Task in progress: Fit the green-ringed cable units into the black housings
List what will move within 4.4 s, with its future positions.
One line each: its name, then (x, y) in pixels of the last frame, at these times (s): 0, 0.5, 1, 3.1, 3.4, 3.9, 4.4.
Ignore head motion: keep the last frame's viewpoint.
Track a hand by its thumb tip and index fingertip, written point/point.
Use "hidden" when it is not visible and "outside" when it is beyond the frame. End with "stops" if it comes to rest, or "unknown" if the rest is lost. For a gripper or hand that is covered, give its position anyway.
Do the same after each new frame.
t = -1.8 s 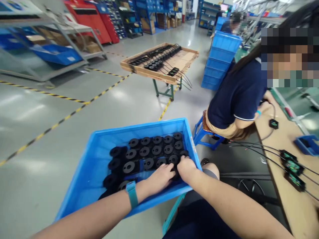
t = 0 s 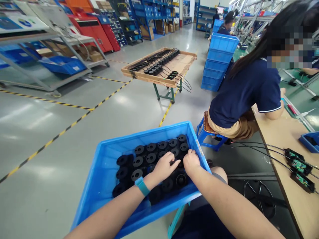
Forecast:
black round housings: hidden hidden (173, 152) hidden (169, 141) (170, 141) (165, 133)
black round housings: hidden hidden (179, 147) (177, 140) (177, 139) (177, 139) (181, 141)
left hand: (178, 161)/(173, 164) (172, 158)/(174, 156) (174, 157)/(172, 157) unknown
right hand: (187, 159)/(188, 158) (186, 157)/(184, 155) (182, 152)/(182, 147) (178, 142)/(181, 135) (181, 138)/(181, 137) (181, 143)/(181, 137) (183, 141)/(181, 141)

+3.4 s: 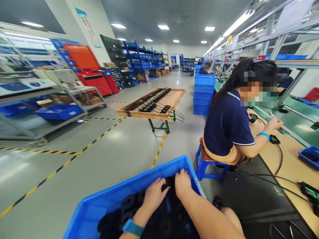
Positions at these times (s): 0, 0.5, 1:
black round housings: (165, 186) (166, 186) (159, 179)
black round housings: (174, 181) (175, 181) (178, 186)
left hand: (168, 186)/(166, 186) (168, 187)/(166, 186) (169, 177)/(163, 181)
right hand: (179, 178)/(179, 176) (179, 185)/(179, 176) (181, 185)/(178, 185)

